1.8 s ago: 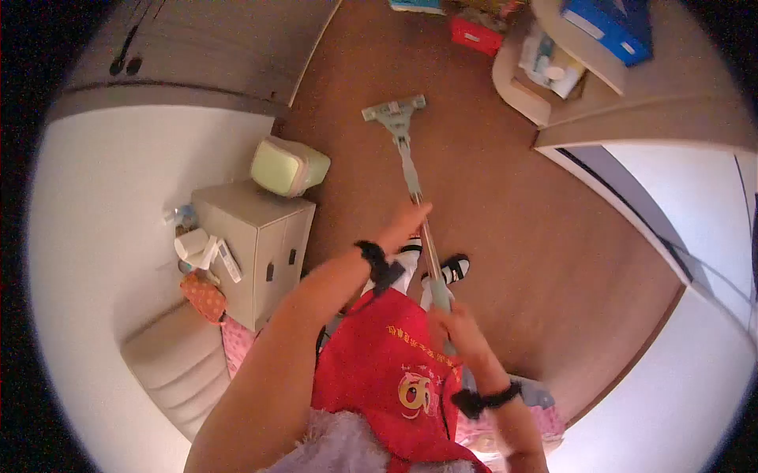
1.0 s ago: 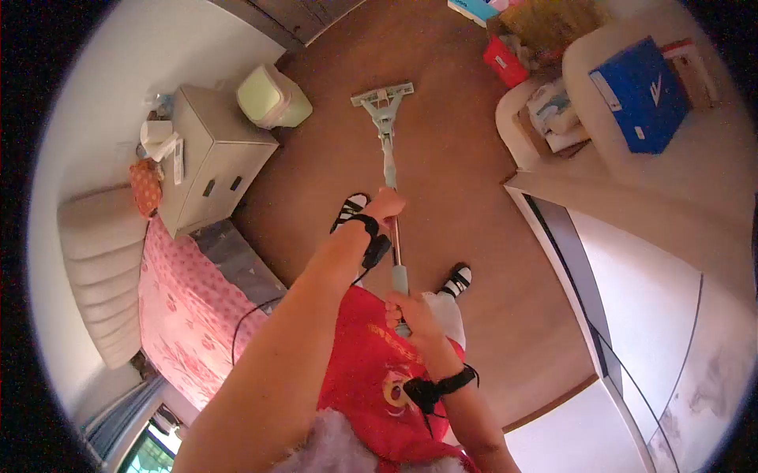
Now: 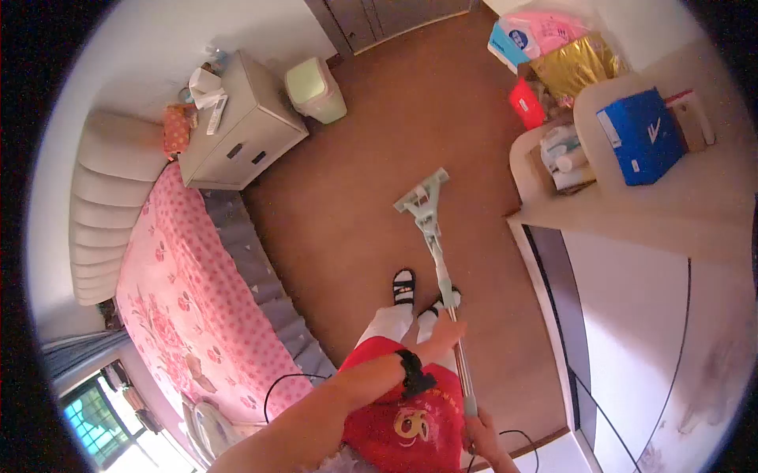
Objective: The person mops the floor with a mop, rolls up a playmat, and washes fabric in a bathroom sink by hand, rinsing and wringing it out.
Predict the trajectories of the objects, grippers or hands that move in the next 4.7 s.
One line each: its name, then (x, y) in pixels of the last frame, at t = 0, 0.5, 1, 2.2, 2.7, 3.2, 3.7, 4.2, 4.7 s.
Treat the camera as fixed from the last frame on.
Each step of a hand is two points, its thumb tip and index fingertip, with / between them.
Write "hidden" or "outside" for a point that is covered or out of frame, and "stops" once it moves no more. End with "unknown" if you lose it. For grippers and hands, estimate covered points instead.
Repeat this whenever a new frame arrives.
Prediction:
pale green sponge mop: (448, 298) (417, 140) (427, 178) (433, 149) (388, 127) (426, 253) (512, 336) (496, 330) (487, 297)
left hand: (463, 326)/(451, 317) (429, 147)/(431, 151) (434, 217)/(428, 214) (440, 180)/(433, 179) (405, 156)/(402, 162) (452, 297)/(450, 303) (551, 365)/(547, 374) (509, 330)/(506, 330) (504, 313)/(503, 308)
right hand: (464, 418)/(463, 417) (421, 208)/(424, 213) (439, 249)/(433, 265) (437, 217)/(428, 238) (399, 175)/(397, 196) (458, 340)/(463, 344) (553, 406)/(560, 408) (527, 421)/(522, 436) (496, 388)/(487, 406)

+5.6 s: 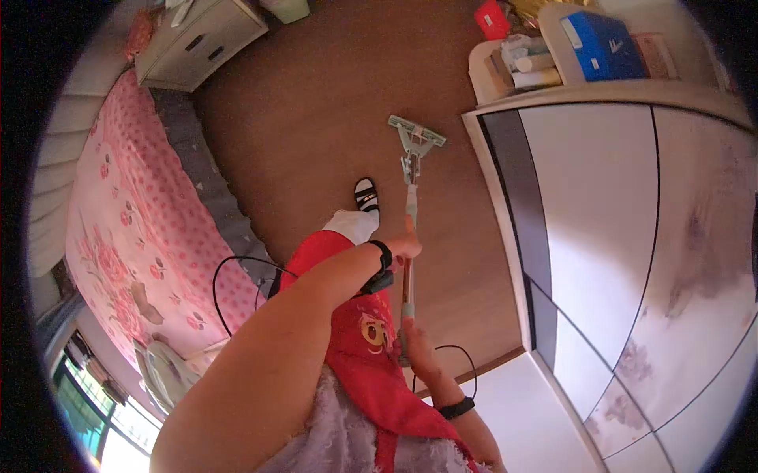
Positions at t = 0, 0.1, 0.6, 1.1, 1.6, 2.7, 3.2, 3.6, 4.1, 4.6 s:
pale green sponge mop: (411, 220) (406, 228) (376, 253) (373, 262) (371, 287) (396, 390) (389, 339) (373, 338) (393, 292) (376, 276)
left hand: (416, 245)/(411, 243) (410, 245)/(406, 242) (370, 284)/(373, 259) (364, 292)/(367, 268) (366, 321)/(364, 301) (386, 267)/(381, 263) (261, 169)/(271, 168) (377, 285)/(369, 290) (407, 292)/(405, 295) (387, 275)/(384, 277)
right hand: (407, 317)/(399, 333) (401, 322)/(392, 338) (344, 344)/(343, 349) (344, 347)/(341, 354) (345, 380)/(346, 383) outside (427, 424)/(410, 418) (418, 418)/(404, 416) (391, 409)/(377, 414) (371, 384)/(361, 384)

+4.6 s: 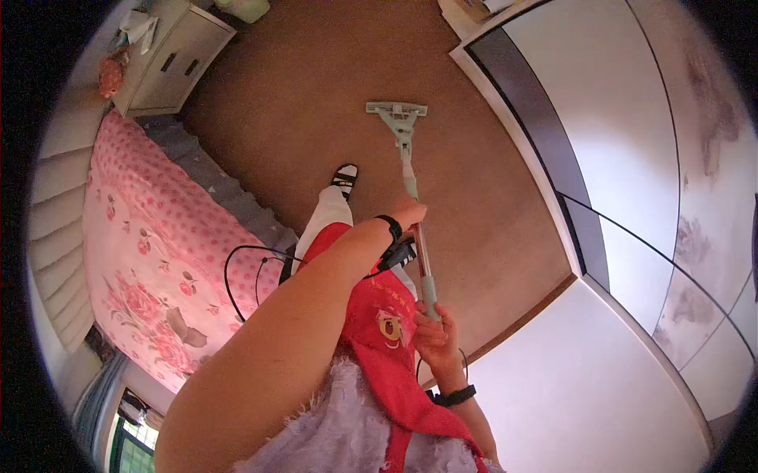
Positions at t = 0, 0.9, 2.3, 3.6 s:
pale green sponge mop: (413, 201) (446, 271) (483, 290) (161, 79)
left hand: (423, 210)/(421, 214) (450, 277)/(438, 273) (501, 282)/(502, 283) (146, 86)/(144, 92)
right hand: (439, 306)/(428, 309) (469, 354)/(464, 355) (510, 428)/(498, 423) unknown

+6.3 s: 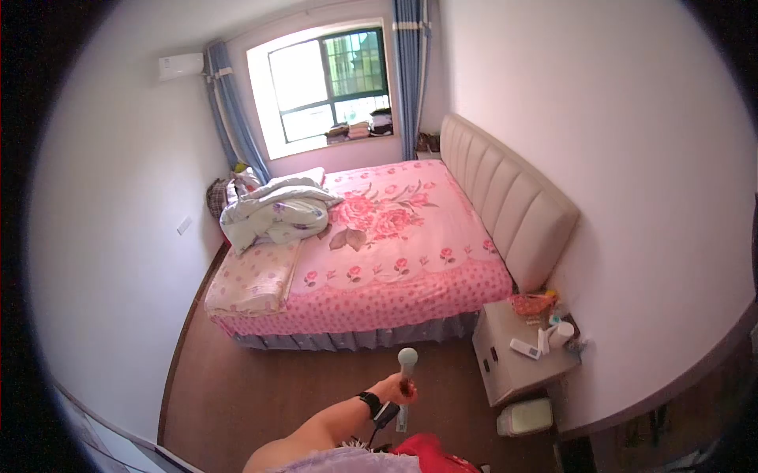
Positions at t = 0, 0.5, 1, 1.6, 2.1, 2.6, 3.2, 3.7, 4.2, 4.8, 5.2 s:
pale green sponge mop: hidden hidden hidden (479, 414) (512, 451) outside outside hidden hidden hidden hidden
colorful cartoon playmat: hidden (678, 417) (678, 417) (678, 417) (678, 417) (678, 417) (678, 417) (678, 417) (725, 388) (721, 373) (703, 363)

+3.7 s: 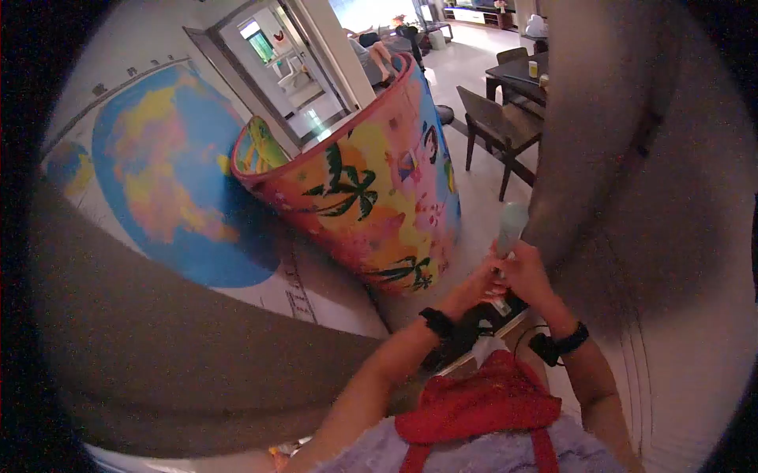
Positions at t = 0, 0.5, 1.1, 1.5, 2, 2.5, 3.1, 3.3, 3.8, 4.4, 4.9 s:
pale green sponge mop: (502, 254) (491, 179) (461, 129) (431, 122) (400, 111) (359, 120) (329, 105) (325, 109) (324, 106) (326, 96) (297, 74)
colorful cartoon playmat: (367, 189) (361, 184) (349, 201) (322, 249) (309, 246) (293, 251) (274, 228) (270, 238) (254, 254) (248, 264) (242, 267)
left hand: (501, 256)/(507, 264) (394, 107)/(376, 89) (356, 98)/(339, 94) (292, 140)/(276, 138) (276, 159)/(259, 159) (275, 154)/(259, 150) (276, 106)/(254, 98) (278, 95)/(252, 88) (222, 130)/(198, 118) (200, 146)/(186, 140) (200, 151)/(183, 144)
right hand: (498, 259)/(502, 250) (484, 177)/(488, 169) (459, 123)/(458, 119) (429, 122)/(426, 119) (400, 114)/(396, 111) (360, 121)/(356, 119) (332, 105)/(327, 105) (327, 109)/(322, 109) (327, 108)/(321, 107) (327, 97)/(322, 97) (297, 74)/(292, 75)

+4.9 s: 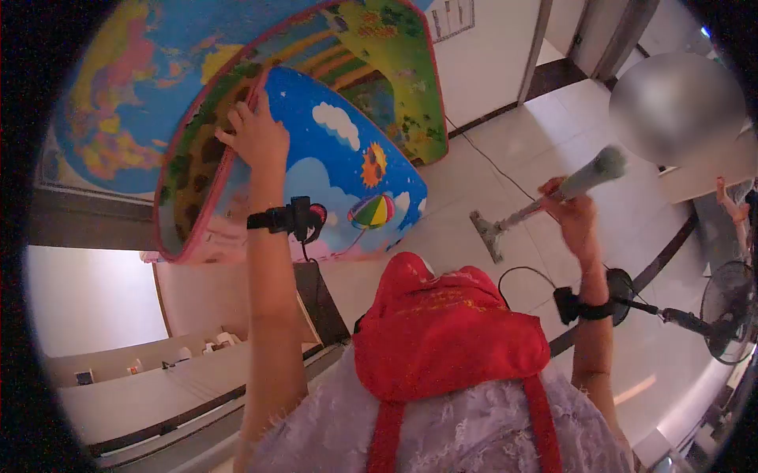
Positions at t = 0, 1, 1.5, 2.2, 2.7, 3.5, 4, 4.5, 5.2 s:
pale green sponge mop: (545, 203) (630, 48) (635, 47) (651, 54) (637, 30) (639, 31) (635, 16) outside outside
colorful cartoon playmat: (308, 142) (332, 93) (351, 93) (333, 158) (279, 137) hidden hidden hidden hidden
left hand: (273, 123)/(261, 92) (275, 80)/(261, 79) (338, 66)/(328, 63) (378, 125)/(360, 128) (411, 102)/(418, 103) (576, 18)/(577, 20) (595, 8)/(598, 12) (635, 6)/(633, 8) outside
right hand: (545, 204)/(547, 190) (657, 23)/(652, 16) (649, 24)/(650, 24) (657, 47)/(657, 45) (646, 25)/(646, 24) (647, 30)/(649, 30) (636, 16)/(636, 13) outside unknown

